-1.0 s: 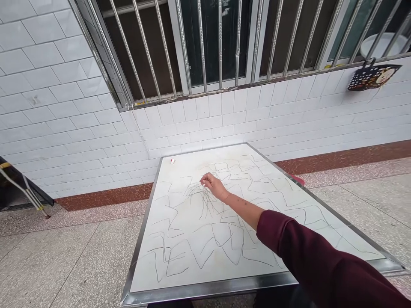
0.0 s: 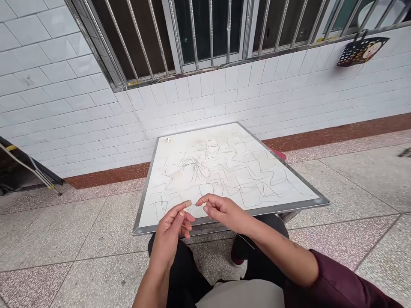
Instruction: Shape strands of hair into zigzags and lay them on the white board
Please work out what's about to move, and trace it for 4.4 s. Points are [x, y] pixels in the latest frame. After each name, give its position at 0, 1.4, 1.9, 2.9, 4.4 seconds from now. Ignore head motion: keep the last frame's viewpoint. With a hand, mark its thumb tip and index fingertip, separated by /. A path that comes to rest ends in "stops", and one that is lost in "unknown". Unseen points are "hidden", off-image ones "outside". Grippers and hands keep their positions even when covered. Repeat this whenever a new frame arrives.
thin strand of hair: [209, 212] [212, 231] [193, 233] [198, 230] [195, 227]
left hand: [186, 210]/[189, 203] [188, 229]/[189, 214] [196, 233]/[196, 214] [192, 231]/[195, 214] [190, 220]/[188, 206]
right hand: [203, 209]/[197, 207] [205, 228]/[196, 225] [195, 235]/[197, 242] [202, 228]/[199, 225] [203, 233]/[200, 236]

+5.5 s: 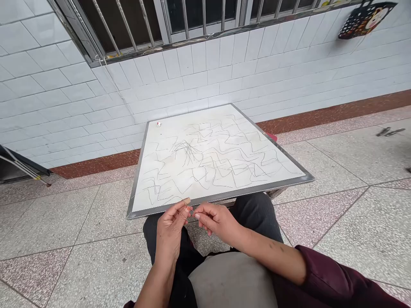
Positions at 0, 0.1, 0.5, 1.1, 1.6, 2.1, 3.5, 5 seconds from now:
thin strand of hair: [193, 214] [193, 215] [193, 218] [193, 218] [192, 216] [194, 213] [198, 209] [201, 207]
left hand: [189, 207]/[188, 201] [189, 206]/[189, 202] [189, 208]/[189, 203] [189, 208]/[188, 201] [193, 211]/[191, 202] [193, 209]/[192, 201] [193, 210]/[191, 200] [193, 216]/[187, 202]
right hand: [195, 215]/[196, 222] [195, 217]/[196, 224] [194, 220]/[194, 225] [196, 221]/[192, 223] [200, 225]/[195, 228] [199, 216]/[202, 221] [199, 208]/[201, 204] [215, 191]/[212, 190]

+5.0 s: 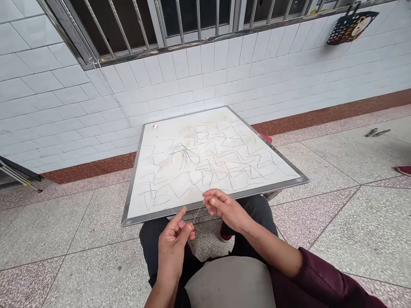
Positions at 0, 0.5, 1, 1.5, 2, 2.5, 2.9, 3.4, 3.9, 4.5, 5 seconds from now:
thin strand of hair: [198, 213] [198, 217] [199, 215] [191, 218] [194, 217] [198, 214] [187, 212] [193, 213] [191, 218] [192, 219] [185, 219]
left hand: [191, 223]/[184, 208] [194, 224]/[188, 208] [196, 222]/[189, 206] [199, 223]/[202, 230] [204, 225]/[208, 224] [198, 222]/[200, 213] [176, 219]/[171, 207] [191, 225]/[187, 211] [196, 223]/[199, 213] [182, 219]/[181, 209] [186, 221]/[183, 210]
right hand: [212, 197]/[210, 195] [205, 203]/[204, 203] [206, 201]/[206, 199] [192, 215]/[189, 213] [196, 213]/[192, 211] [199, 209]/[196, 207] [201, 209]/[196, 209] [201, 210]/[193, 207] [194, 214]/[189, 211] [200, 210]/[194, 212] [191, 228]/[188, 223]

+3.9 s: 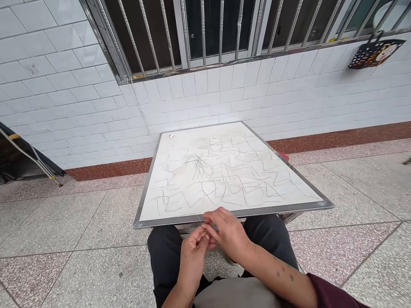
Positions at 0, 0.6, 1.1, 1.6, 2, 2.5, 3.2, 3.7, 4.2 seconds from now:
thin strand of hair: [205, 225] [206, 226] [199, 226] [203, 223] [214, 218] [215, 220] [210, 216] [222, 213] [217, 215]
left hand: [211, 230]/[213, 222] [196, 225]/[194, 215] [200, 227]/[196, 216] [204, 225]/[195, 211] [213, 229]/[206, 212] [184, 214]/[183, 200] [191, 213]/[189, 202] [191, 204]/[179, 193] [214, 210]/[210, 206]
right hand: [208, 221]/[204, 218] [215, 218]/[208, 219] [204, 235]/[202, 230] [208, 223]/[203, 224] [214, 215]/[214, 218] [220, 219]/[217, 220] [224, 217]/[222, 219] [231, 209]/[230, 213] [221, 213]/[221, 218]

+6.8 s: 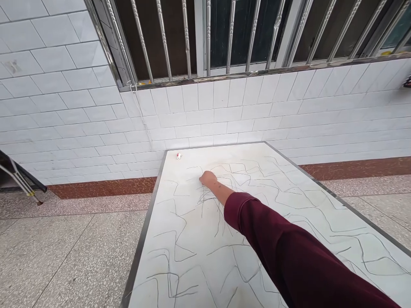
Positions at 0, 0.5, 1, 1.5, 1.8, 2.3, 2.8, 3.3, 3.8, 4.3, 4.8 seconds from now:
thin strand of hair: [201, 181] [211, 182] outside hidden hidden hidden hidden hidden hidden hidden hidden
right hand: [199, 177]/[201, 177] [208, 168]/[207, 169] outside unknown

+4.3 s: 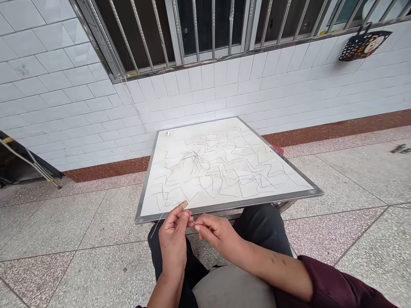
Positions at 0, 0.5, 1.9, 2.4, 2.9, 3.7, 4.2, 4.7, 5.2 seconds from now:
thin strand of hair: [191, 222] [189, 219] [199, 228] [195, 226] [196, 225] [198, 219] [197, 222] [197, 224] [189, 223]
left hand: [187, 212]/[185, 203] [184, 210]/[184, 204] [198, 215]/[200, 210] [191, 214]/[189, 207] [191, 213]/[189, 209] [196, 214]/[195, 211] [196, 214]/[194, 212] [198, 216]/[196, 212] [189, 214]/[190, 212]
right hand: [196, 227]/[199, 238] [197, 225]/[196, 237] [198, 235]/[204, 246] [202, 227]/[197, 232] [202, 224]/[199, 226] [199, 220]/[202, 228] [199, 222]/[201, 230] [198, 228]/[202, 231] [199, 235]/[203, 237]

